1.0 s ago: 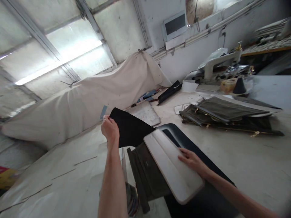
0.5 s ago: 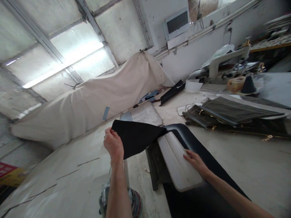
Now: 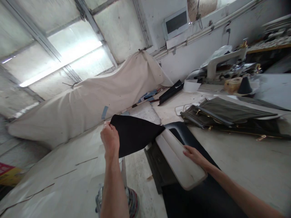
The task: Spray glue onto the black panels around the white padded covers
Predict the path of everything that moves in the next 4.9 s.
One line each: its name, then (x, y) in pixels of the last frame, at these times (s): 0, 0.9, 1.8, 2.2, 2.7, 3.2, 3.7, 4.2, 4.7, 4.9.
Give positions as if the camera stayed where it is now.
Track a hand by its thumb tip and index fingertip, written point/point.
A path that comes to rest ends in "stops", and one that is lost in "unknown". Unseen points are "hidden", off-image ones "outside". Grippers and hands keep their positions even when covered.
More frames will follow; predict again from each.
black panel with cutout: (135, 133) (149, 132) (144, 152) (138, 157) (132, 156) (132, 156) (137, 165) (125, 159) (172, 183) (169, 172)
white padded cover with olive fabric: (178, 159) (180, 156) (180, 170) (176, 169) (176, 169) (178, 168) (177, 170) (181, 165) (177, 159) (175, 155)
left hand: (111, 125)/(112, 122) (128, 123)/(129, 120) (120, 141)/(121, 136) (110, 151)/(110, 145) (102, 152)/(103, 146) (104, 151)/(105, 145) (108, 160)/(109, 154) (96, 171)/(97, 163) (163, 181)/(166, 178) (146, 154)/(143, 152)
right hand: (182, 152)/(179, 149) (189, 152)/(188, 147) outside (193, 188)/(188, 179) (190, 173)/(186, 166) (195, 175)/(192, 170) (165, 173)/(164, 159) (181, 153)/(179, 156) unknown

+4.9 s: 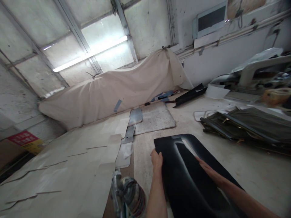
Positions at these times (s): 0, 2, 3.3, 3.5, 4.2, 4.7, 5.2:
black panel with cutout: (186, 176) (194, 170) (186, 183) (188, 185) (185, 192) (186, 198) (186, 198)
white padded cover with olive fabric: (198, 159) (205, 161) (202, 168) (201, 168) (195, 172) (192, 172) (193, 170)
left hand: (161, 151)/(158, 149) (191, 168)/(177, 147) (177, 202)/(176, 193) outside/(194, 206) outside/(198, 216) (163, 196)/(156, 185) (160, 189)/(156, 179)
right hand: (197, 161)/(189, 157) (205, 202)/(195, 180) (202, 156)/(198, 158) (197, 154)/(194, 156) (184, 168)/(183, 165) (188, 169)/(185, 162) (192, 171)/(191, 162)

